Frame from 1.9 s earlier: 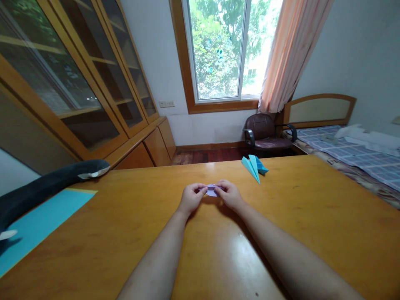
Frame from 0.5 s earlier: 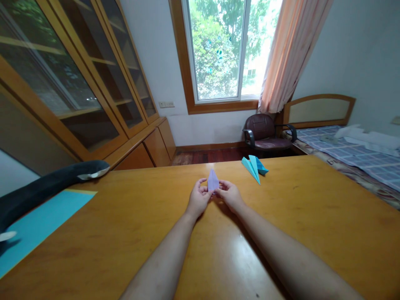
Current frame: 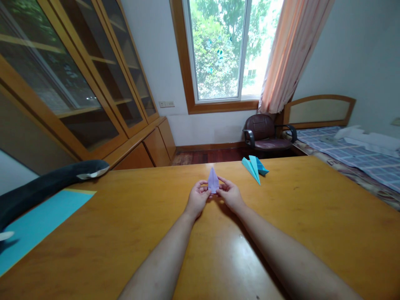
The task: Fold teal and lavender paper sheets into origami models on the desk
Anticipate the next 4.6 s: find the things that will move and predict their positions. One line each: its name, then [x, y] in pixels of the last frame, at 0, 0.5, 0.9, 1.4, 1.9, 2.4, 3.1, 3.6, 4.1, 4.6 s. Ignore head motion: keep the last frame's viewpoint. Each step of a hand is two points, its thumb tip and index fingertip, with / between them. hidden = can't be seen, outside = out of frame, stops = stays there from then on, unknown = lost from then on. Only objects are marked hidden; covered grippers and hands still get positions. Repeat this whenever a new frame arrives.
lavender origami paper: [213, 182] [213, 188] [214, 190] [214, 190] [214, 186] [213, 184] [213, 188] stops
left hand: [214, 191]/[208, 184] [213, 192]/[210, 191] [210, 193]/[211, 191] [215, 192]/[212, 190] [214, 188]/[214, 187] [215, 190]/[217, 188] [216, 190]/[209, 183] [213, 191]/[211, 190] [214, 191]/[214, 190] [216, 193]/[213, 193]
right hand: [215, 191]/[215, 176] [216, 192]/[215, 190] [219, 193]/[214, 193] [215, 190]/[215, 189] [216, 188]/[213, 187] [215, 190]/[211, 185] [214, 190]/[214, 180] [216, 192]/[216, 190] [219, 192]/[218, 192] [217, 189]/[221, 187]

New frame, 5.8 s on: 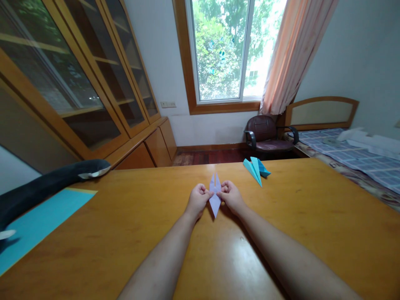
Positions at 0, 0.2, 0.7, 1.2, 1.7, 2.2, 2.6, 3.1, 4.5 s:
lavender origami paper: [215, 197] [214, 197] [215, 197] [216, 197] [211, 199] [209, 198] [209, 205] stops
left hand: [216, 192]/[205, 191] [215, 192]/[204, 191] [211, 188]/[210, 189] [214, 191]/[210, 191] [213, 188]/[207, 183] [216, 190]/[210, 185] [218, 201]/[217, 195] [218, 202]/[217, 196] [219, 195]/[216, 191]
right hand: [217, 193]/[222, 187] [216, 193]/[222, 187] [216, 194]/[222, 191] [214, 191]/[214, 193] [211, 195]/[211, 194] [213, 195]/[214, 194] [219, 192]/[220, 186] [221, 194]/[219, 193] [217, 191]/[221, 191]

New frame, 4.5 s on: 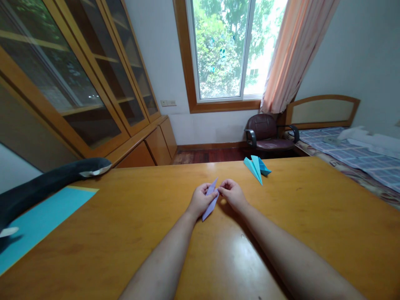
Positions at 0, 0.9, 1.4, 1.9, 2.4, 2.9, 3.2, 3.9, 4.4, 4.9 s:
lavender origami paper: [211, 201] [209, 200] [213, 193] [217, 184] [215, 184] [212, 191] [210, 190] [216, 177] [242, 162] [242, 167]
left hand: [220, 193]/[217, 190] [214, 188]/[209, 183] [206, 182]/[204, 181] [215, 189]/[213, 184] [215, 187]/[210, 183] [215, 189]/[210, 189] [211, 190]/[211, 188] [210, 184]/[211, 184] [219, 190]/[217, 192] [219, 191]/[217, 191]
right hand: [218, 189]/[221, 189] [218, 184]/[220, 189] [217, 186]/[220, 190] [223, 180]/[223, 184] [217, 186]/[220, 191] [214, 189]/[213, 192] [213, 190]/[213, 195] [223, 177]/[226, 184] [245, 162]/[246, 165] [243, 166]/[245, 169]

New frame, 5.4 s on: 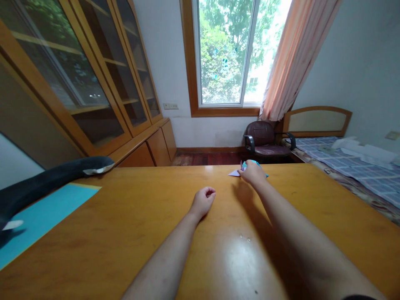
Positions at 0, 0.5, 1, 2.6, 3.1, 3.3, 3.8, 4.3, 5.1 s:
lavender origami paper: [241, 171] [243, 169] [243, 169] [243, 169] [243, 169] [243, 169] [243, 169] [242, 171] [218, 185]
right hand: [239, 170]/[245, 167] [232, 184]/[230, 180] [223, 197]/[222, 195] unknown

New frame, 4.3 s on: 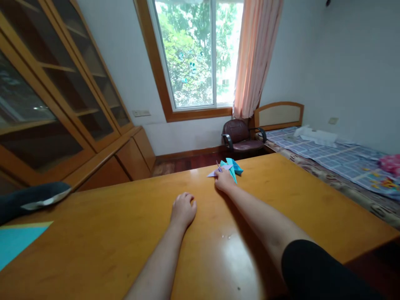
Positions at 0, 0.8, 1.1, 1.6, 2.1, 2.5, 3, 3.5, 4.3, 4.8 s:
lavender origami paper: [219, 171] [195, 191] [192, 191] [194, 191] [194, 192] [197, 191] [198, 192] [197, 200] stops
left hand: [194, 201]/[195, 200] [200, 198]/[200, 194] [195, 194]/[195, 192] [197, 198]/[199, 194] [197, 199]/[199, 194] [197, 195]/[194, 193] [199, 199]/[198, 199] [191, 193]/[196, 200] [199, 197]/[199, 195] [194, 194]/[196, 197]
right hand: [218, 178]/[215, 174] [202, 201]/[196, 185] [201, 197]/[201, 185] [198, 200]/[200, 187] [199, 199]/[197, 201] [199, 196]/[200, 189] [201, 199]/[201, 199] [199, 199]/[200, 199] [199, 196]/[197, 197] [198, 194]/[200, 192]

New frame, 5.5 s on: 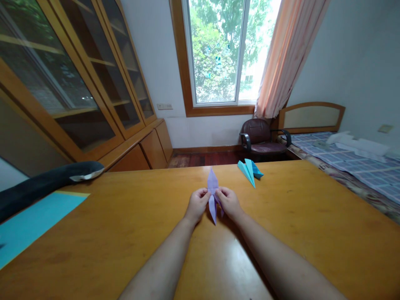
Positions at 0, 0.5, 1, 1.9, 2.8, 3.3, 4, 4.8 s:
lavender origami paper: [212, 195] [213, 196] [202, 189] [212, 191] [224, 190] [213, 195] [214, 201] [217, 199]
left hand: [214, 193]/[214, 194] [215, 194]/[214, 191] [203, 186]/[202, 185] [215, 195]/[211, 187] [220, 198]/[216, 203] [214, 193]/[209, 184] [217, 195]/[213, 191] [216, 199]/[216, 189]

